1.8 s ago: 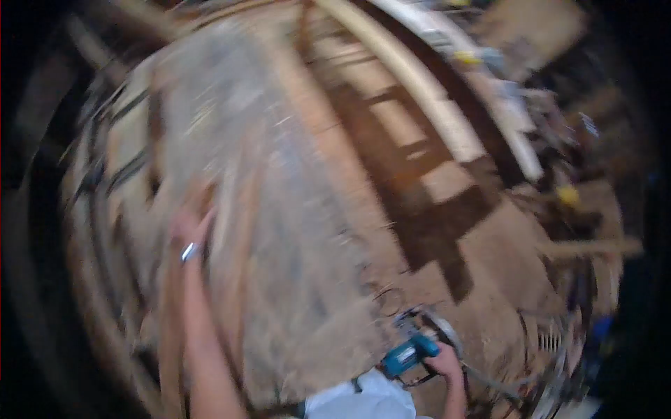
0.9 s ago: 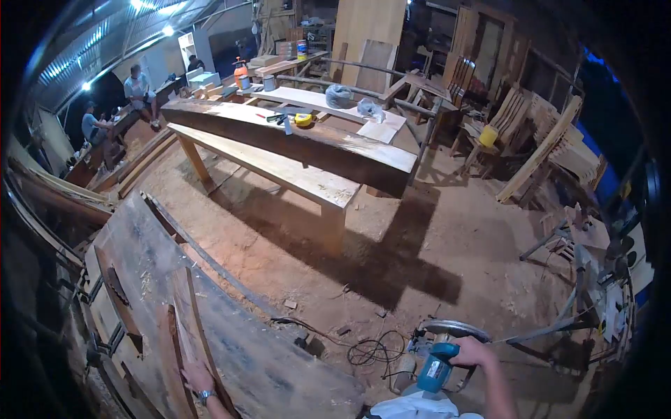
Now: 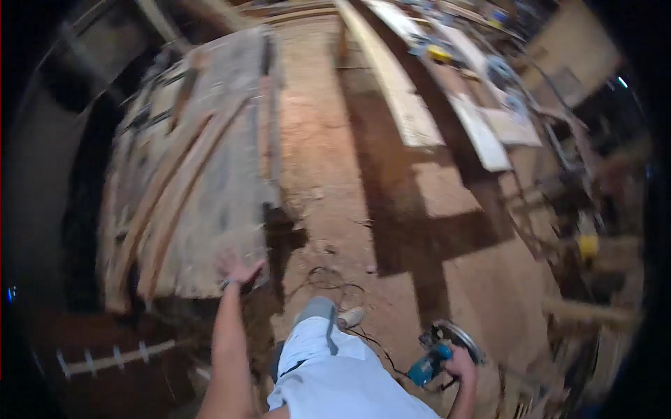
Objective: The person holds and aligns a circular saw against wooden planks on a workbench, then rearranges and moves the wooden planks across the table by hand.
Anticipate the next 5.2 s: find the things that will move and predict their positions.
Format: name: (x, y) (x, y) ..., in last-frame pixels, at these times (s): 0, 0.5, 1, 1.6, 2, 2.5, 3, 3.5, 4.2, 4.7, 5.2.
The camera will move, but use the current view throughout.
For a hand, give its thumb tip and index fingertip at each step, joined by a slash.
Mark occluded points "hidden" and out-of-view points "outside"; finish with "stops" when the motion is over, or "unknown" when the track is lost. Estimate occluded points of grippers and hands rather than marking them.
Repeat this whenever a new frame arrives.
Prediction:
teal circular saw: (440, 355) (446, 330) (424, 229) (433, 251) (381, 263) (287, 267) (277, 256) (294, 263) (294, 263) (294, 263) hidden
reddish-brown wooden plank: (155, 194) (155, 194) (155, 194) (155, 194) (155, 194) (155, 194) (155, 194) (155, 194) (155, 194) (155, 194) (185, 205)
left hand: (260, 265)/(229, 245) (254, 261)/(223, 242) (269, 194)/(253, 176) (265, 196)/(251, 178) (273, 212)/(263, 197) (291, 346)/(286, 346) (287, 347)/(285, 346) (312, 346)/(309, 346) (334, 225)/(327, 226) (252, 149)/(250, 153) (205, 131)/(189, 130)
right hand: (441, 365)/(446, 352) (444, 342)/(450, 328) (432, 254)/(433, 242) (438, 266)/(434, 258) (377, 290)/(375, 282) (288, 291)/(286, 286) (280, 276)/(279, 274) (310, 301)/(311, 299) (414, 217)/(413, 211) (401, 156)/(404, 155) (298, 73)/(300, 74)

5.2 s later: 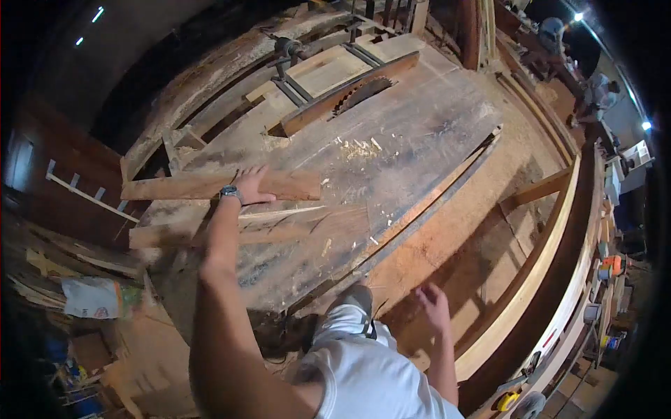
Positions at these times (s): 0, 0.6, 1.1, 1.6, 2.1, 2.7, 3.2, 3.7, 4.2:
reddish-brown wooden plank: (220, 188) (290, 198) (315, 206) (318, 207) (309, 210) (307, 191) (316, 206) (316, 203) (319, 198)
left hand: (273, 198)/(265, 163) (395, 182)/(386, 181) (447, 182)/(432, 182) (467, 190)/(453, 172) (466, 204)/(457, 187) (388, 186)/(381, 171) (388, 196)/(385, 180) (407, 193)/(399, 168) (445, 176)/(435, 155)
right hand: (416, 293)/(415, 295) (426, 179)/(429, 167) (473, 175)/(470, 181) (479, 175)/(478, 180) (485, 179)/(475, 180) (470, 172)/(466, 170) (466, 192)/(467, 181) (471, 212)/(473, 209) (493, 252)/(492, 257)

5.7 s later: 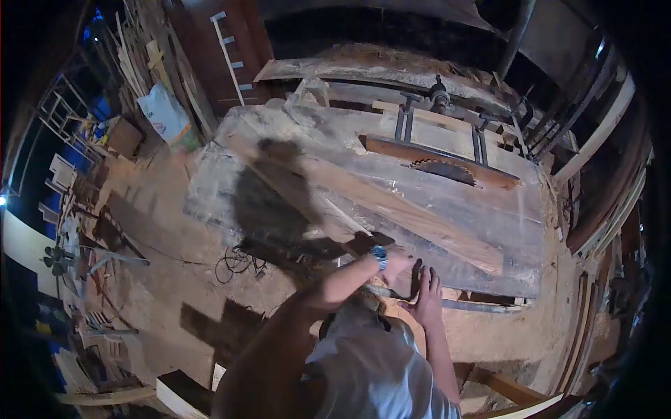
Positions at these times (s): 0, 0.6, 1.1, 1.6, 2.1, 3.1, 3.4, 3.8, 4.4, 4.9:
reddish-brown wooden plank: (398, 212) (398, 212) (398, 212) (398, 212) (475, 248) (454, 256) (447, 262) (437, 259) (420, 246) (445, 261)
wooden plank with pale streak: (320, 209) (396, 250) (425, 256) (456, 273) (456, 273) (456, 273) hidden hidden hidden hidden
left hand: (388, 286)/(409, 263) (369, 253)/(385, 220) (411, 248)/(429, 214) (451, 238)/(466, 207) (462, 233)/(476, 204) (447, 246)/(465, 220) (431, 249)/(449, 223) (395, 241)/(412, 214) (373, 243)/(395, 213) (446, 282)/(476, 254)
right hand: (404, 300)/(428, 271) (471, 310)/(487, 286) (489, 312)/(513, 291) (487, 293)/(516, 258) (489, 295)/(515, 257) (494, 297)/(499, 290) (487, 303)/(492, 296) (482, 304)/(497, 276) (492, 303)/(502, 277) (498, 320)/(507, 312)

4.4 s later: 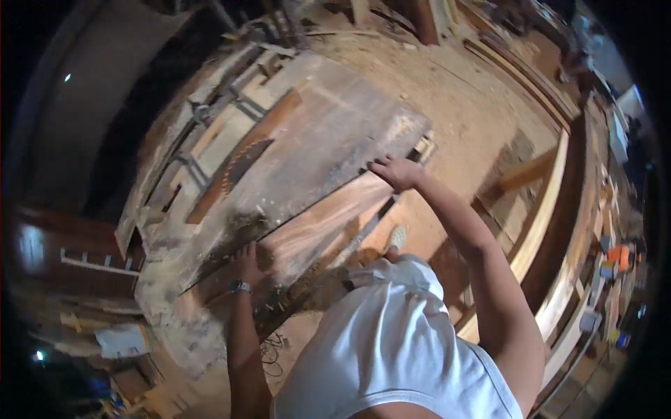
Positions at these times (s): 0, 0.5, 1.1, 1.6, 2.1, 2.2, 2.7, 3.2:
reddish-brown wooden plank: (291, 237) (311, 223) (321, 217) stops
left hand: (269, 275)/(252, 242) (335, 234)/(323, 191) (406, 189)/(410, 177) (433, 179)/(424, 159) (476, 111)/(467, 101) (483, 95)/(474, 86) (479, 87)/(466, 83) (415, 147)/(414, 167)
right hand: (394, 190)/(371, 167) (419, 189)/(420, 172) (589, 167)/(585, 160) unknown

